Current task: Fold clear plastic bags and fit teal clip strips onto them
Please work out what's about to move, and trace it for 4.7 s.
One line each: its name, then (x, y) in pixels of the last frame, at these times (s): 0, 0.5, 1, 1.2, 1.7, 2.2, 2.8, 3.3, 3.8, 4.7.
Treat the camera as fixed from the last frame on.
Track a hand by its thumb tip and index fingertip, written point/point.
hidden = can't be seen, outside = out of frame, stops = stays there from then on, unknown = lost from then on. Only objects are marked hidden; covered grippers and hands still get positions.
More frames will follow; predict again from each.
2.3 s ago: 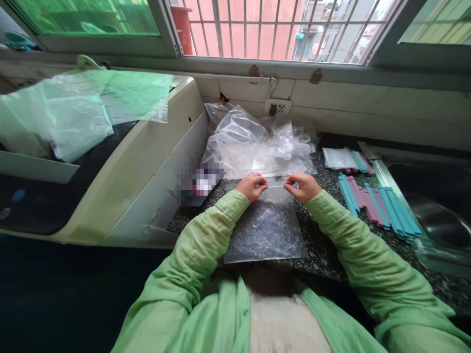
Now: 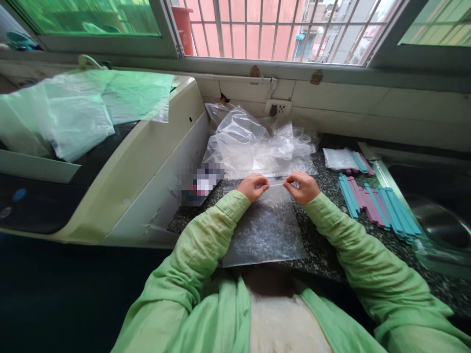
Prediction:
clear plastic bag: (263, 222) (264, 223) (263, 223) (264, 221) (267, 219) (265, 219) (266, 204) (276, 200) (298, 189) (277, 218)
left hand: (268, 186)/(267, 188) (270, 187)/(271, 186) (271, 188)/(270, 189) (268, 183)/(268, 185) (264, 179)/(264, 181) (267, 178)/(264, 183) (251, 165)/(248, 170) (259, 161)/(254, 164) (258, 181)/(259, 179) (244, 237)/(244, 241)
right hand: (283, 182)/(285, 186) (281, 183)/(283, 187) (279, 184)/(282, 187) (279, 184)/(281, 186) (280, 184)/(281, 188) (278, 187)/(278, 190) (285, 189)/(288, 192) (307, 174)/(307, 176) (351, 198)/(350, 201) (316, 243)/(317, 247)

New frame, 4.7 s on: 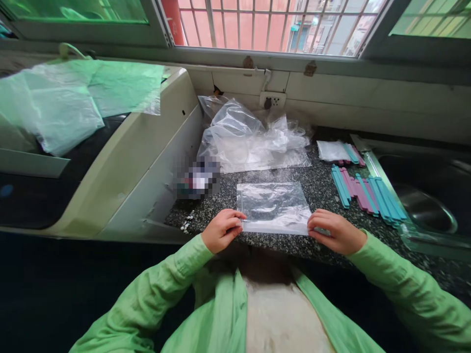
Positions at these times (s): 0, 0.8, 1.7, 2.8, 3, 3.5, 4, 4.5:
left hand: (241, 228)/(241, 231) (236, 206)/(239, 213) (241, 193)/(238, 194) (260, 206)/(261, 201) (261, 214)/(262, 203) (260, 217)/(260, 198) unknown
right hand: (309, 230)/(310, 234) (311, 226)/(304, 218) (304, 204)/(307, 210) (302, 206)/(311, 213) (302, 205)/(311, 213) (301, 206)/(310, 213) (302, 221)/(301, 216) (303, 217)/(302, 217)

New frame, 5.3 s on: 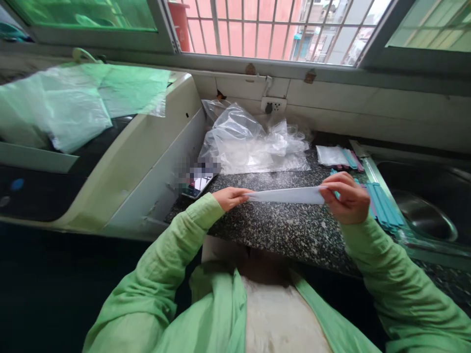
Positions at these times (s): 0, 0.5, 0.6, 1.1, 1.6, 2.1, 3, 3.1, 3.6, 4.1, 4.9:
clear plastic bag: (288, 195) (284, 195) (281, 190) (274, 203) (275, 207) (275, 210) (275, 215) (275, 215) (275, 217) stops
left hand: (250, 199)/(256, 196) (257, 179)/(253, 188) (257, 168)/(251, 178) (258, 172)/(249, 181) (258, 179)/(254, 183) (259, 179)/(253, 184) (259, 181)/(255, 185) (260, 182)/(255, 185) (261, 184)/(257, 186) stops
right hand: (320, 188)/(318, 191) (318, 175)/(316, 181) (316, 176)/(315, 181) (306, 200)/(311, 204) (302, 201)/(308, 206) (301, 205)/(308, 209) (295, 206)/(303, 209) (295, 207)/(303, 210) (290, 207)/(298, 209) (291, 207)/(300, 209) (280, 207)/(288, 208)

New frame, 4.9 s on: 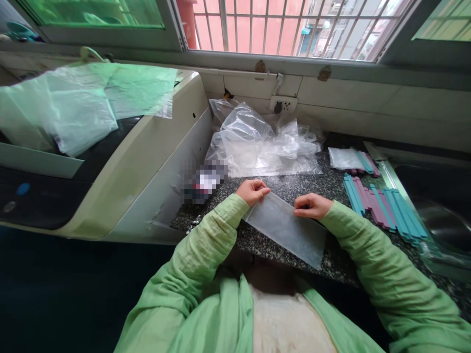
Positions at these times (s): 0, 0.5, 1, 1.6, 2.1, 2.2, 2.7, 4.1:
clear plastic bag: (286, 228) (288, 230) (289, 231) (290, 235) (291, 234) (291, 233) (293, 238) (294, 243)
left hand: (275, 190)/(266, 193) (275, 191)/(267, 194) (275, 192)/(268, 195) (277, 194)/(269, 197) (280, 196)/(270, 198) (280, 196)/(270, 198) (276, 196)/(269, 200) (279, 206)/(271, 207)
right hand: (291, 214)/(299, 214) (292, 216)/(301, 216) (284, 210)/(295, 210) (282, 211)/(292, 210) (279, 208)/(291, 210) (279, 207)/(291, 210) (280, 202)/(287, 207) (282, 198)/(290, 202)

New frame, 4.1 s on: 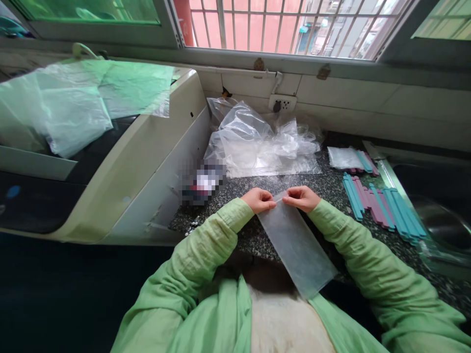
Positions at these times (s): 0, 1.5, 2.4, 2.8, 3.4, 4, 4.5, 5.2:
clear plastic bag: (294, 243) (283, 241) (274, 240) (273, 235) (272, 240) (271, 239) (276, 231) (280, 222)
left hand: (279, 206)/(271, 208) (277, 199)/(270, 200) (278, 197)/(268, 198) (278, 196)/(269, 199) (279, 202)/(273, 204) (282, 201)/(270, 204) (284, 206)/(272, 210) (281, 204)/(270, 209)
right hand: (282, 199)/(290, 202) (283, 195)/(289, 199) (282, 198)/(287, 202) (285, 194)/(290, 197) (283, 196)/(288, 199) (283, 194)/(289, 199) (292, 189)/(295, 193) (297, 184)/(300, 188)

